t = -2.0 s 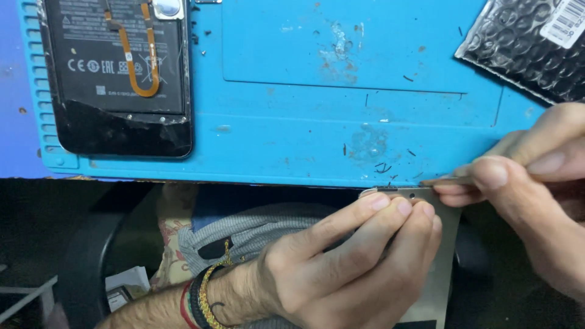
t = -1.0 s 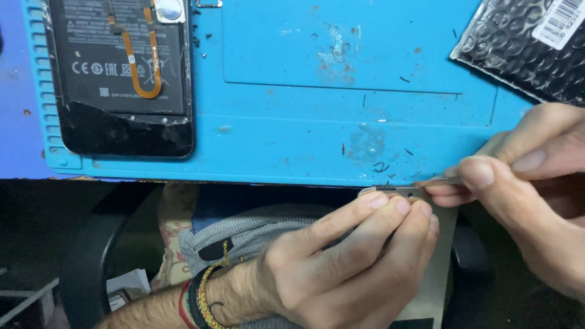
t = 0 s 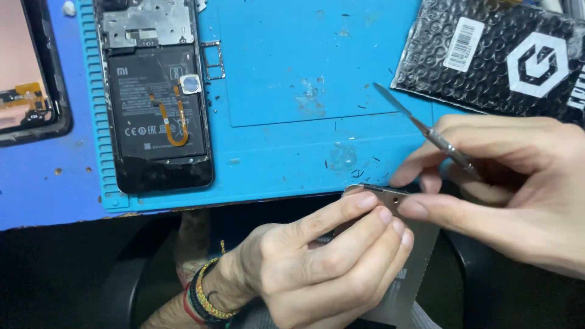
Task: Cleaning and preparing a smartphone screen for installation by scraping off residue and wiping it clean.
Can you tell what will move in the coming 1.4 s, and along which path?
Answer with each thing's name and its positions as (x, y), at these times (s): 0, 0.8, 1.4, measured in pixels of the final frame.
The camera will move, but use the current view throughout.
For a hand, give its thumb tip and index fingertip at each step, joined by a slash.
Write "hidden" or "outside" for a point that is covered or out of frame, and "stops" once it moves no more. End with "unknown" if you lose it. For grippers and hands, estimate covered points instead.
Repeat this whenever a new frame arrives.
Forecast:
smartphone screen with black flex cable: (377, 270) (379, 267) (396, 272)
metal scraper tool: (483, 146) (485, 81) (454, 156)
left hand: (377, 270)/(408, 238) (390, 249)/(415, 234) (402, 244)/(427, 246)

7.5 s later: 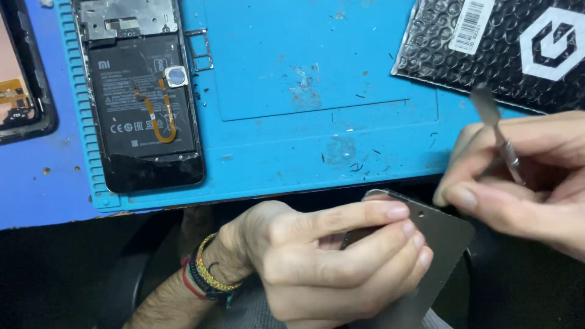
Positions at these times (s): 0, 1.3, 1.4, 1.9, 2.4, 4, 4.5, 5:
smartphone screen with black flex cable: (384, 279) (354, 136) (354, 134) (348, 134) (347, 133) (332, 157) (329, 152) (332, 150)
metal scraper tool: (501, 139) (541, 186) (566, 181) outside (521, 150) hidden hidden (521, 134)
left hand: (406, 261)/(422, 256) (395, 170)/(388, 164) (388, 162)/(381, 161) (381, 154)/(365, 160) (396, 163)/(384, 163) (366, 191)/(357, 194) (373, 181)/(354, 192) (377, 183)/(353, 197)
right hand: (441, 187)/(426, 193) (475, 208)/(466, 222) (499, 203)/(472, 221) (495, 179)/(467, 190) (471, 151)/(480, 178) unknown

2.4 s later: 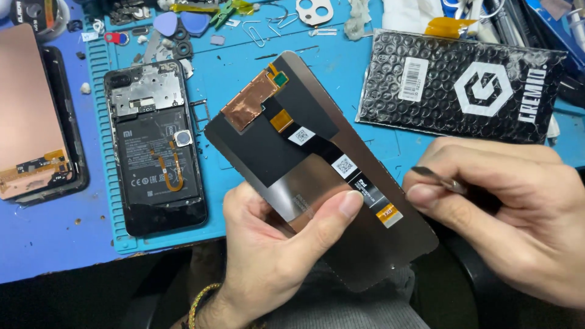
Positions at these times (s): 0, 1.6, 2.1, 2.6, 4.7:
smartphone screen with black flex cable: (320, 174) (313, 193) (309, 189) (309, 189) (295, 176)
metal scraper tool: (448, 183) hidden hidden (448, 170) hidden
left hand: (352, 199)/(345, 199) (333, 223)/(329, 226) (337, 215)/(324, 224) (340, 216)/(322, 229) unknown

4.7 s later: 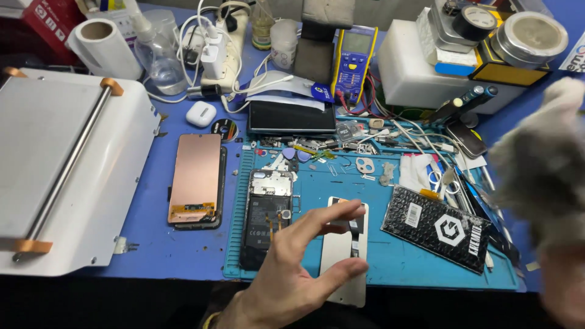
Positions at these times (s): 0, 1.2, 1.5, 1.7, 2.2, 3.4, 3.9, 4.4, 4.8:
clear spray bottle: (159, 58) (159, 58) (220, 140) (278, 218) (213, 314) (150, 48) (152, 55) (152, 55) hidden
left hand: (360, 259)/(354, 199) outside outside outside outside unknown

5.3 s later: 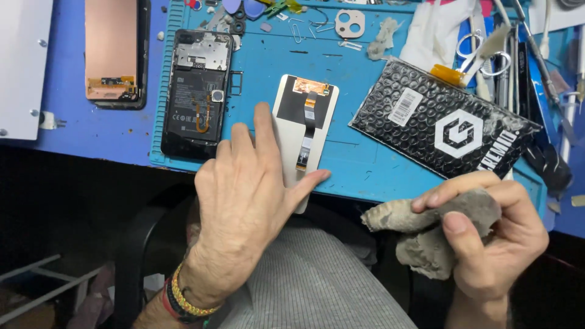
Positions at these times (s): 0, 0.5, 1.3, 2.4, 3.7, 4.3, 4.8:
smartphone screen with black flex cable: (302, 142) (307, 144) outside (231, 15) (218, 6) (244, 28) (247, 34)
grey cleaning rag: (434, 228) (427, 214) (343, 148) (329, 141) (321, 165) (336, 150) (346, 153)
left hand: (332, 177)/(256, 104) (320, 178)/(284, 135) (248, 6)/outside (254, 47)/outside (241, 34)/outside (252, 47)/(240, 11) (260, 72)/(231, 38)
right hand: (451, 212)/(466, 214) (425, 194)/(446, 194) (338, 105)/(353, 96) (318, 73)/(331, 79) (306, 124)/(321, 125) (326, 97)/(341, 108) (340, 98)/(358, 91)

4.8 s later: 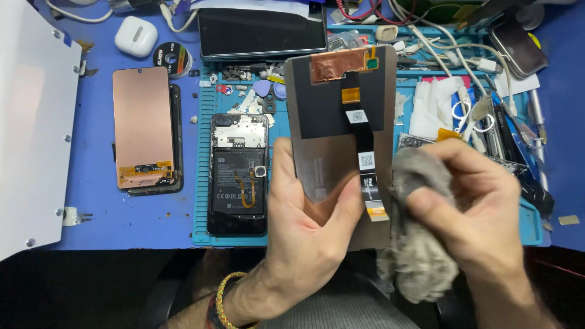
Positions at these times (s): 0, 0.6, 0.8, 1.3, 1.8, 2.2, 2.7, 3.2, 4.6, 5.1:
smartphone screen with black flex cable: (343, 148) (342, 215) (342, 217) (340, 212) (348, 221) (349, 225) (360, 236) (362, 243) (354, 241) (353, 237)
grey cleaning rag: (420, 227) (426, 224) (416, 221) (410, 213) (425, 230) (420, 233) (430, 225) (430, 222) (433, 245) (434, 241)
left hand: (363, 180)/(331, 153) (333, 146)/(316, 162) (344, 155)/(330, 161) (346, 156)/(332, 160) (355, 164)/(334, 170) (360, 169)/(338, 174) (375, 177)/(352, 181) (380, 184)/(354, 184) (360, 179)/(355, 178) (366, 187)/(359, 181)
right hand: (412, 184)/(414, 171) (408, 181)/(405, 173) (396, 172)/(398, 169) (396, 171)/(405, 175) (397, 177)/(410, 181) (392, 179)/(397, 179) (407, 160)/(406, 164) (411, 155)/(417, 159) (397, 190)/(404, 191) (399, 190)/(394, 186)

